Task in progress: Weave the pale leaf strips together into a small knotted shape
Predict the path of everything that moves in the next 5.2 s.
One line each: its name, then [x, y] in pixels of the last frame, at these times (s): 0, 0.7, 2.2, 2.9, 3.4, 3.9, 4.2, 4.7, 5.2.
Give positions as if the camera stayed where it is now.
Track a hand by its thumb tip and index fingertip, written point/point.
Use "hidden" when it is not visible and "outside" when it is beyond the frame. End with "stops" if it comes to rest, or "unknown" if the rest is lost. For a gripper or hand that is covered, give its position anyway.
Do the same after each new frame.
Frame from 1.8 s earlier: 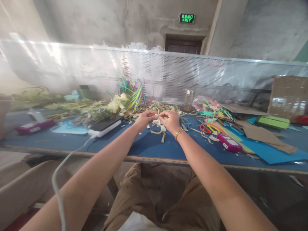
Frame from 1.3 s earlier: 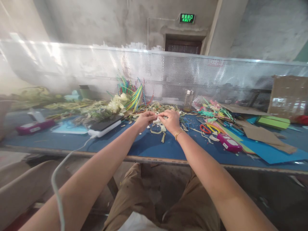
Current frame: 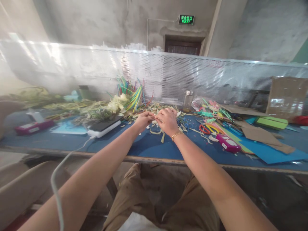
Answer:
left hand: [156, 117]/[153, 117] [158, 119]/[157, 117] [156, 115]/[155, 114] [156, 115]/[154, 115] [159, 118]/[158, 116] [159, 119]/[158, 117] [159, 120]/[159, 117] [158, 118]/[156, 117] [156, 117]/[155, 117]
right hand: [156, 118]/[157, 120] [159, 117]/[161, 118] [158, 116]/[159, 118] [155, 119]/[155, 121] [160, 115]/[161, 119] [160, 116]/[161, 116] [160, 116]/[161, 117] [161, 116]/[162, 117] [161, 119]/[160, 112]

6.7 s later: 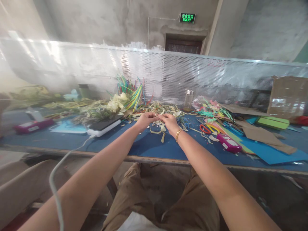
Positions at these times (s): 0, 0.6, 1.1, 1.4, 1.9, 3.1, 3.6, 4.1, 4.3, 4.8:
left hand: [160, 119]/[160, 117] [158, 116]/[156, 117] [157, 118]/[155, 120] [158, 118]/[156, 116] [159, 118]/[155, 116] [161, 125]/[160, 124] [162, 124]/[163, 121] [162, 121]/[160, 123] [160, 119]/[158, 121] [157, 117]/[157, 116]
right hand: [159, 115]/[160, 119] [160, 114]/[161, 115] [158, 117]/[157, 117] [158, 116]/[157, 117] [158, 118]/[159, 121] [161, 118]/[163, 119] [162, 114]/[163, 115] [161, 115]/[161, 116] [161, 116]/[161, 117] [166, 113]/[168, 112]

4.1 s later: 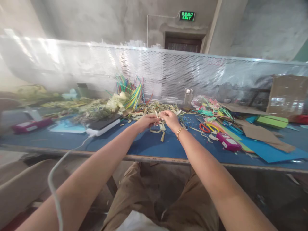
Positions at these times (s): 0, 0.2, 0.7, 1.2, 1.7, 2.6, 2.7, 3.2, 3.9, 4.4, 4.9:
left hand: [161, 120]/[160, 122] [160, 118]/[157, 120] [157, 117]/[156, 115] [155, 114]/[155, 114] [154, 113]/[154, 113] [157, 116]/[156, 116] [157, 116]/[155, 116] [160, 122]/[159, 123] [161, 123]/[158, 124] [160, 118]/[158, 121] [161, 119]/[161, 120]
right hand: [160, 114]/[160, 115] [160, 115]/[160, 116] [165, 112]/[168, 111] [156, 117]/[157, 120] [154, 120]/[156, 123] [158, 119]/[159, 120] [158, 119]/[160, 120] [157, 116]/[157, 116] [157, 115]/[156, 115] [162, 114]/[166, 120] [160, 116]/[161, 118]

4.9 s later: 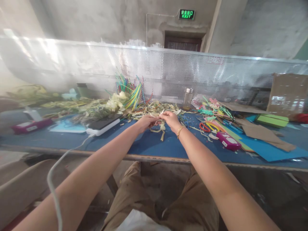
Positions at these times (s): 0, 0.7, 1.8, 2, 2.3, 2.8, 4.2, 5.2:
right hand: [160, 115]/[161, 117] [162, 113]/[164, 117] [161, 114]/[162, 115] [160, 115]/[161, 117] [160, 114]/[162, 116] [163, 111]/[164, 113] [159, 114]/[161, 117] [164, 111]/[166, 113]

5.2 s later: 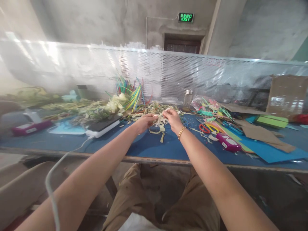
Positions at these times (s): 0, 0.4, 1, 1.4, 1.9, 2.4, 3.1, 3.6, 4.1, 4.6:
right hand: [163, 112]/[165, 115] [162, 113]/[165, 116] [163, 114]/[164, 112] [159, 117]/[160, 118] [160, 116]/[162, 116] [161, 114]/[162, 115] [159, 115]/[161, 117] [161, 113]/[163, 114] [160, 114]/[160, 118] [158, 117]/[160, 119]

